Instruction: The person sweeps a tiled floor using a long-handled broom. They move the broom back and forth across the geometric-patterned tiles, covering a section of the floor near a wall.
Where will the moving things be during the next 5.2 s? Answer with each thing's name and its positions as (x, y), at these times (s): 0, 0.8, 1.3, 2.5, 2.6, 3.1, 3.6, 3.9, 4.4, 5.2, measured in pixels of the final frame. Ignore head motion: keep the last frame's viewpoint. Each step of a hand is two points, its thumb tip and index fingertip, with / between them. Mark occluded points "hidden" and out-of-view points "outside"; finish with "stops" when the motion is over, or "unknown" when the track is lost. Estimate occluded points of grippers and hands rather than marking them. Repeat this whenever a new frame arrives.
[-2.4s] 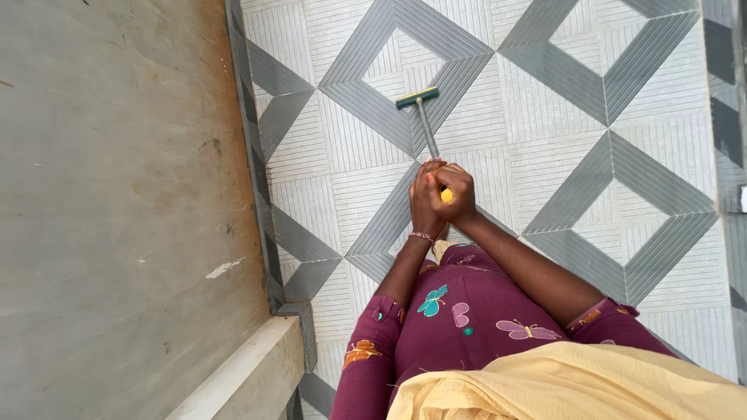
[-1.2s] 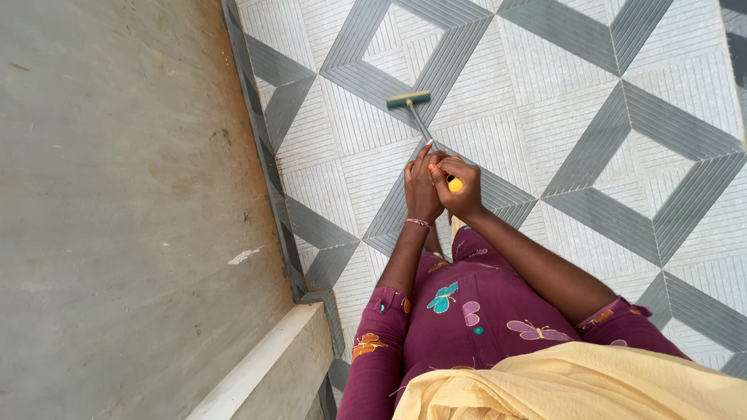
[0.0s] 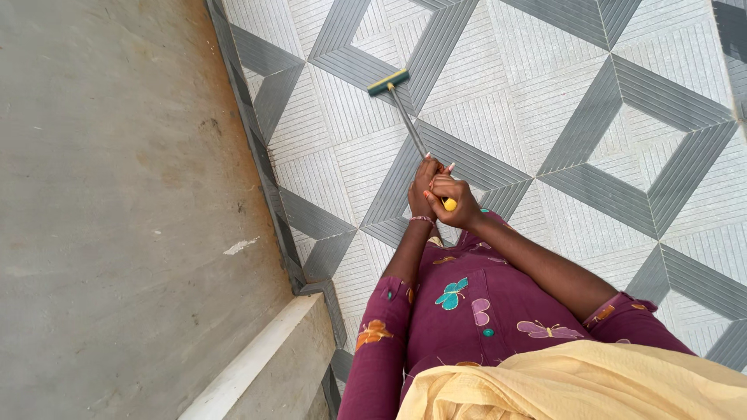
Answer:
long-handled broom with green and yellow head: (414, 134) (425, 142) (441, 145) (474, 128) (476, 131) (427, 118) (439, 163) (434, 164) (434, 186) (406, 179)
left hand: (452, 169)/(441, 172) (454, 181)/(445, 163) (554, 304)/(572, 326) (562, 219)/(563, 182) (557, 213)/(561, 178) (447, 179)/(446, 147) (472, 190)/(468, 189) (469, 190)/(458, 198) (472, 202)/(463, 206) (438, 205)/(433, 209)
right hand: (427, 194)/(438, 200) (439, 195)/(447, 200) (463, 184)/(468, 190) (524, 146)/(519, 146) (521, 153)/(515, 156) (452, 170)/(456, 170) (452, 221)/(464, 223) (445, 231)/(463, 228) (451, 235)/(462, 241) (415, 226)/(426, 232)

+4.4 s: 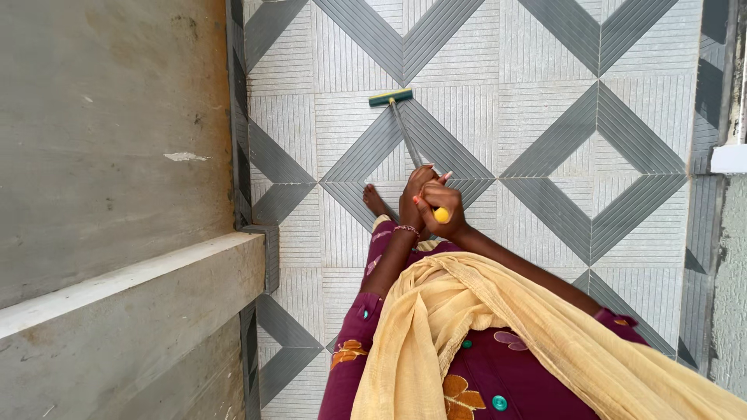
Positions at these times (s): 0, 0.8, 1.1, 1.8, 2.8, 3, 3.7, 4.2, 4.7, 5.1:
long-handled broom with green and yellow head: (412, 150) (386, 134) (388, 143) (399, 143) (409, 185) (407, 193) (400, 191) (382, 189) (364, 166) (357, 156)
left hand: (444, 180)/(435, 182) (411, 172)/(406, 175) (411, 181)/(403, 182) (416, 186)/(415, 186) (430, 224)/(431, 221) (428, 224)/(430, 220) (423, 219)/(423, 215) (403, 216)/(399, 199) (383, 207)/(388, 192) (374, 196)/(373, 174)
right hand: (416, 199)/(425, 208) (383, 180)/(392, 190) (380, 189)/(389, 199) (394, 189)/(398, 196) (413, 227)/(419, 237) (414, 232)/(417, 241) (403, 231)/(408, 239) (386, 227)/(390, 226) (365, 218)/(364, 211) (353, 207)/(351, 192)

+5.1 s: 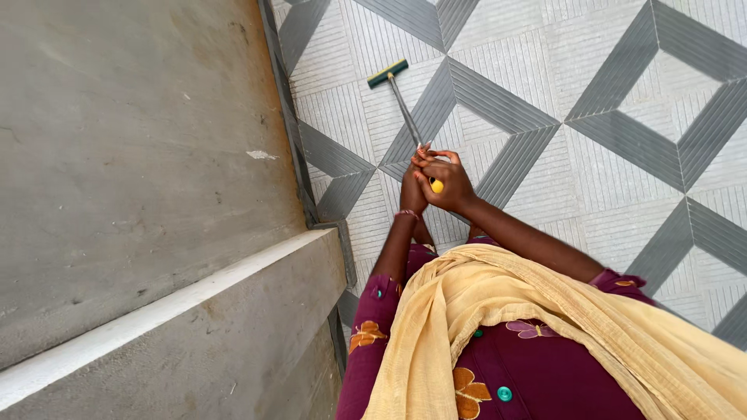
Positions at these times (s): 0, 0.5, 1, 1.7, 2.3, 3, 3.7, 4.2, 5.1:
long-handled broom with green and yellow head: (412, 127) (403, 122) (417, 126) (466, 101) (486, 96) (499, 113) (508, 120) (517, 127) (542, 125)
left hand: (433, 166)/(428, 145) (424, 164)/(423, 147) (441, 169)/(436, 146) (474, 142)/(475, 123) (501, 152)/(496, 126) (504, 151)/(506, 135) (515, 164)/(518, 150) (525, 161)/(526, 145) (546, 158)/(548, 141)
right hand: (418, 177)/(414, 163) (409, 179)/(411, 174) (427, 178)/(430, 178) (466, 147)/(468, 149) (484, 158)/(486, 153) (502, 143)/(502, 142) (512, 161)/(516, 159) (521, 155)/(521, 153) (543, 151)/(546, 150)

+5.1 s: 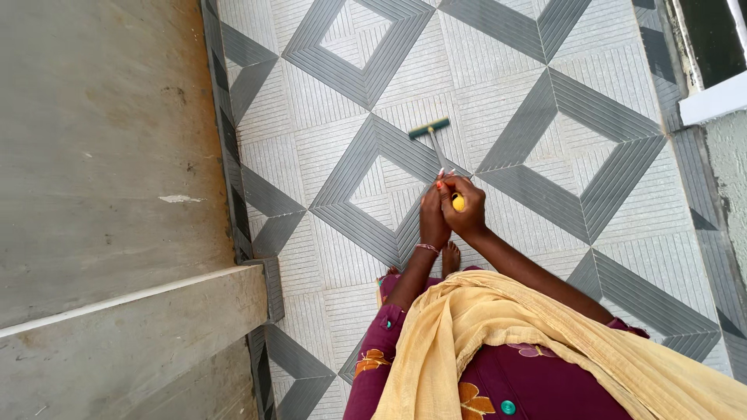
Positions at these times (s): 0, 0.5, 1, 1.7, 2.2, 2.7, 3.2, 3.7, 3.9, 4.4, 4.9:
long-handled broom with green and yellow head: (442, 162) (442, 174) (433, 179) (425, 202) (418, 217) (409, 220) (409, 211) (409, 218) (412, 228) (420, 248) (435, 291)
left hand: (451, 192)/(453, 177) (460, 203)/(460, 192) (454, 202)/(450, 190) (462, 223)/(448, 225) (439, 242)/(436, 228) (433, 250)/(431, 232) (430, 250)/(428, 229) (429, 270)/(428, 245) (434, 280)/(433, 254) (437, 278)/(432, 258) (455, 321)/(448, 304)
right hand: (441, 186)/(444, 186) (446, 206)/(449, 204) (447, 202)/(447, 206) (438, 238)/(440, 238) (427, 259)/(435, 248) (434, 265)/(432, 253) (428, 264)/(421, 253) (431, 279)/(425, 261) (437, 288)/(434, 274) (439, 295)/(441, 283) (454, 342)/(456, 330)

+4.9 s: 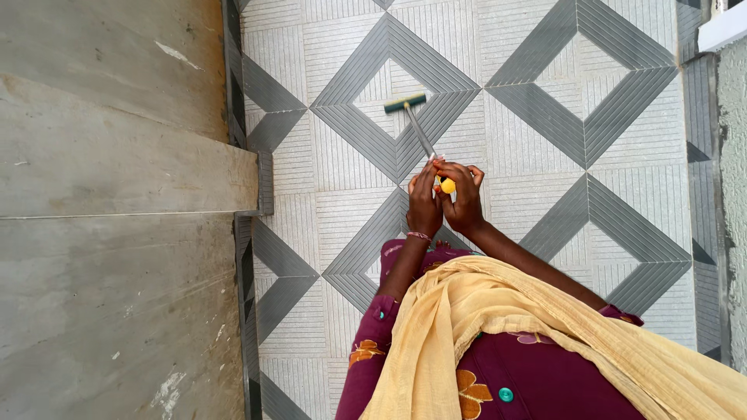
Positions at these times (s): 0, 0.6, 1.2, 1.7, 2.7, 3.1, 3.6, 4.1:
long-handled broom with green and yellow head: (425, 141) (425, 157) (411, 153) (401, 156) (392, 179) (390, 176) (395, 193) (407, 201)
left hand: (439, 185)/(435, 163) (440, 203)/(440, 181) (432, 203)/(435, 180) (417, 207)/(418, 182) (410, 222)/(410, 202) (406, 225)/(405, 202) (410, 225)/(406, 207) (417, 245)/(416, 220)
right hand: (436, 188)/(440, 173) (437, 211)/(441, 197) (429, 210)/(433, 189) (414, 217)/(417, 198) (403, 231)/(411, 220) (402, 234)/(403, 218) (402, 231)/(407, 221) (411, 251)/(420, 241)

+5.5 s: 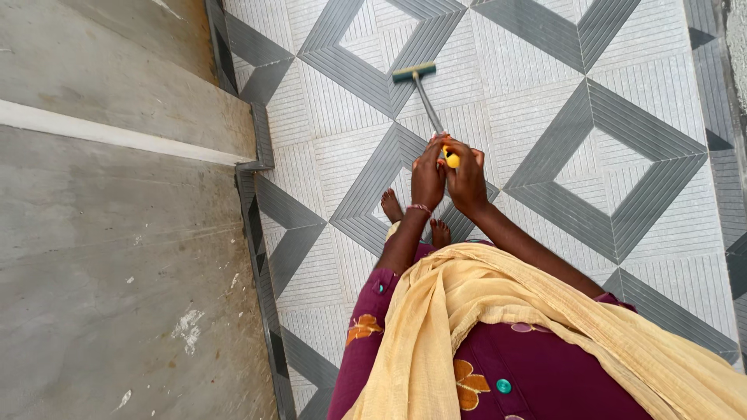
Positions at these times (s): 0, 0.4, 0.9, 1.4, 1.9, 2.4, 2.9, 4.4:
right hand: (442, 163)/(447, 146) (442, 159)/(445, 145) (447, 160)/(447, 144) (442, 168)/(441, 153) (441, 175)/(441, 161) (435, 175)/(433, 160) (440, 178)/(438, 163) (436, 171)/(442, 156)

